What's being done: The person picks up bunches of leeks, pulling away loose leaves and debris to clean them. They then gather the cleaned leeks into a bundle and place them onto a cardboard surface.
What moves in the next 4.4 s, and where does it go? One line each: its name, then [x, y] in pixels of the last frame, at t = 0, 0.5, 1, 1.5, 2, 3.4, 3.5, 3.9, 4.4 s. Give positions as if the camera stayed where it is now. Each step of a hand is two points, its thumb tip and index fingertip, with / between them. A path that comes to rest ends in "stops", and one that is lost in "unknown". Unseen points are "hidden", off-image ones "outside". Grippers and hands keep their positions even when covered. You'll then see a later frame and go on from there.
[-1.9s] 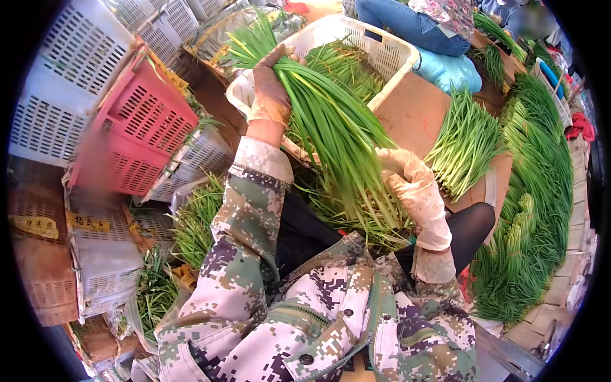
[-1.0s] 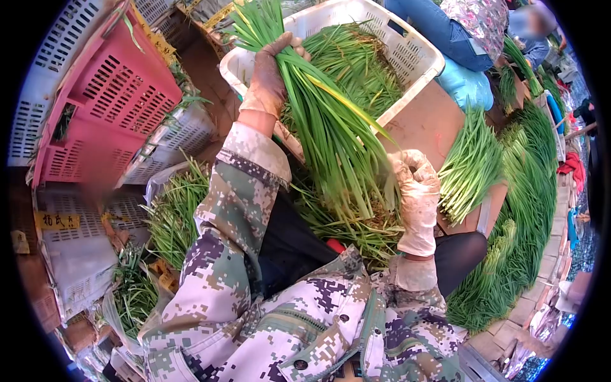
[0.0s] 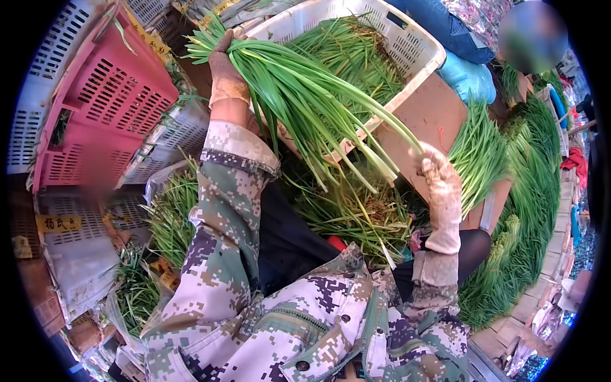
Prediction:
bunch of green leeks: [291, 91] [278, 94] [283, 103] [275, 105] [276, 98] [291, 80] [291, 79] [288, 80] [293, 89]
left hand: [228, 29]/[236, 31] [220, 26]/[227, 35] [220, 27]/[229, 36] [215, 26]/[224, 37] [223, 23]/[234, 31] [266, 26]/[275, 33] [268, 25]/[277, 33] [273, 25]/[283, 33] [242, 30]/[246, 30]
right hand: [427, 155]/[419, 146] [382, 172]/[368, 180] [354, 207]/[351, 217] [400, 191]/[400, 198] [351, 95]/[351, 78] [320, 111]/[326, 92] [314, 106]/[318, 87] [330, 98]/[333, 97] [398, 191]/[395, 194]

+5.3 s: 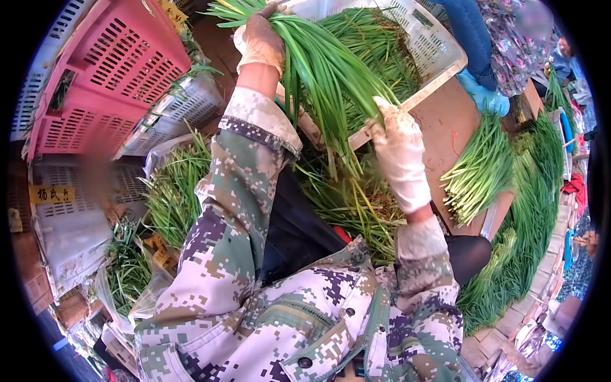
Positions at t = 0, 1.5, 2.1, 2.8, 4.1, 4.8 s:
bunch of green leeks: [325, 65] [325, 76] [335, 78] [339, 86] [334, 79] [336, 80]
left hand: [268, 3]/[274, 4] [275, 9]/[279, 12] [270, 9]/[276, 14] [305, 7]/[302, 14] [293, 13]/[287, 23] [297, 18]/[293, 21]
right hand: [383, 121]/[389, 101] [419, 157]/[415, 153] [362, 170]/[377, 149] [387, 154]/[379, 159] [355, 159]/[358, 149] [351, 136]/[355, 127]

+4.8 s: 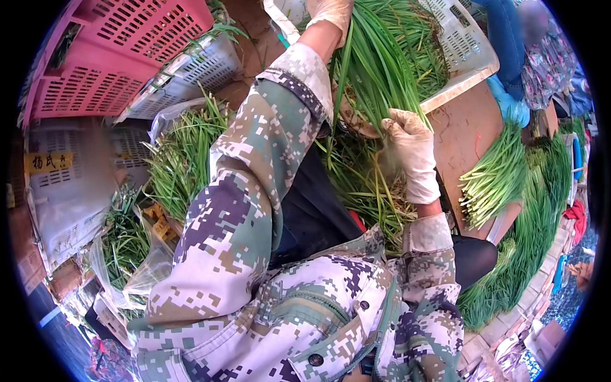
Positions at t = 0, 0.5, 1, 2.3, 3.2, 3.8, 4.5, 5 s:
bunch of green leeks: [374, 59] [377, 61] [377, 70] [371, 66] [369, 53] [366, 56] [371, 51] [360, 54]
left hand: outside outside outside outside/[335, 3] outside outside outside outside
right hand: [385, 120]/[389, 111] [405, 126]/[404, 117] [403, 168]/[396, 168] [382, 132]/[390, 127] [425, 200]/[416, 200] [406, 148]/[412, 143] [387, 220]/[385, 215] [409, 177]/[407, 161]

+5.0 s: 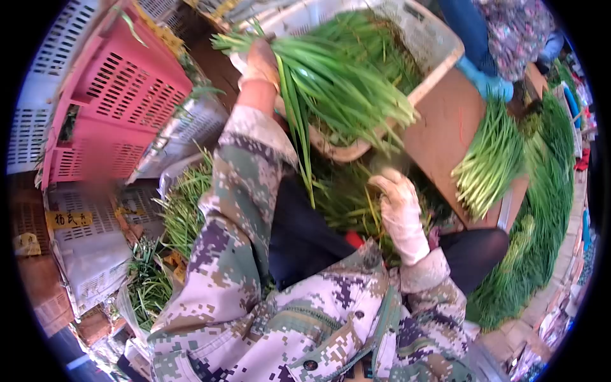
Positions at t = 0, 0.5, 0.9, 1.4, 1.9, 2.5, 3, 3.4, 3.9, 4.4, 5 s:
bunch of green leeks: [325, 84] [325, 81] [335, 86] [335, 89] [336, 90] [331, 87] [335, 89] stops
left hand: [269, 34]/[279, 34] [272, 28]/[279, 28] [284, 24]/[285, 30] [283, 26]/[287, 33] [281, 29]/[282, 34] [282, 33]/[282, 35] [287, 37]/[292, 44] [287, 39]/[289, 45] stops
right hand: [386, 190]/[380, 176] [393, 163]/[392, 153] [406, 157]/[402, 150] [401, 159]/[382, 156] [386, 161]/[379, 148] [355, 152]/[355, 146] [376, 142]/[373, 141] [381, 166]/[375, 159] [451, 255]/[442, 259] [389, 195]/[393, 192] [384, 170]/[386, 164]

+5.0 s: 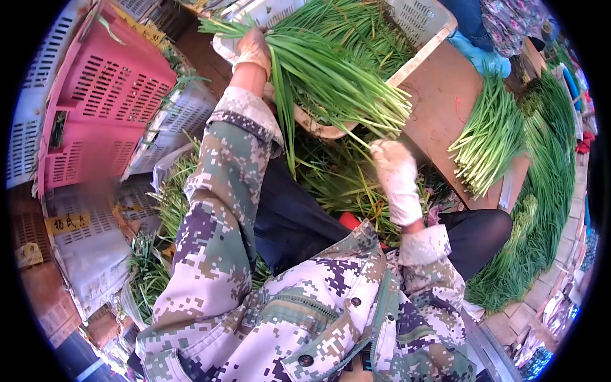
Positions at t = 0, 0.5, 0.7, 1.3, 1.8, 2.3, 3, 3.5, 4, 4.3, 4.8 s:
bunch of green leeks: [320, 72] [321, 71] [321, 66] [316, 65] [312, 67] [311, 65] [306, 68] [317, 73] [313, 75] [311, 78] [305, 79]
left hand: [263, 22]/[266, 25] [267, 22]/[276, 25] [265, 16]/[276, 19] [255, 2]/[265, 7] outside/[259, 5] outside/[257, 4] outside/[258, 7] outside/[278, 11] [274, 4]/[280, 15] stops
right hand: [375, 147]/[377, 141] [375, 122]/[369, 121] [418, 131]/[409, 131] [419, 102]/[413, 94] [438, 117]/[422, 103] [428, 106]/[429, 103] [385, 90]/[384, 85] [380, 90]/[387, 97] [377, 90]/[377, 94] [424, 114]/[410, 124] [384, 120]/[391, 106]

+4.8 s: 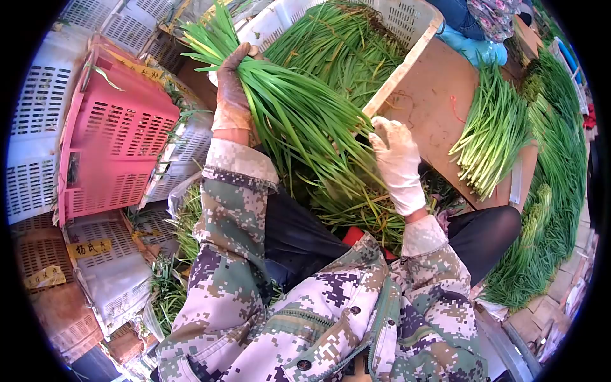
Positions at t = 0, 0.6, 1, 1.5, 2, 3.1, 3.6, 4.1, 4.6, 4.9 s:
bunch of green leeks: [289, 107] [284, 103] [287, 105] [260, 132] [257, 134] [224, 156] [231, 183] [300, 183] [306, 169] [300, 165]
left hand: [245, 41]/[253, 49] [245, 42]/[253, 50] [239, 42]/[248, 51] [184, 67]/[197, 75] [179, 69]/[193, 77] [92, 120]/[103, 144] [55, 169]/[87, 176] [41, 175]/[90, 195] unknown
right hand: [374, 134]/[378, 120] [374, 105]/[372, 110] [395, 170]/[394, 172] [401, 168]/[396, 168] [385, 175]/[381, 172] [400, 138]/[391, 142] [417, 142]/[414, 133] [425, 144]/[424, 124] [388, 147]/[383, 144] [393, 142]/[392, 131]

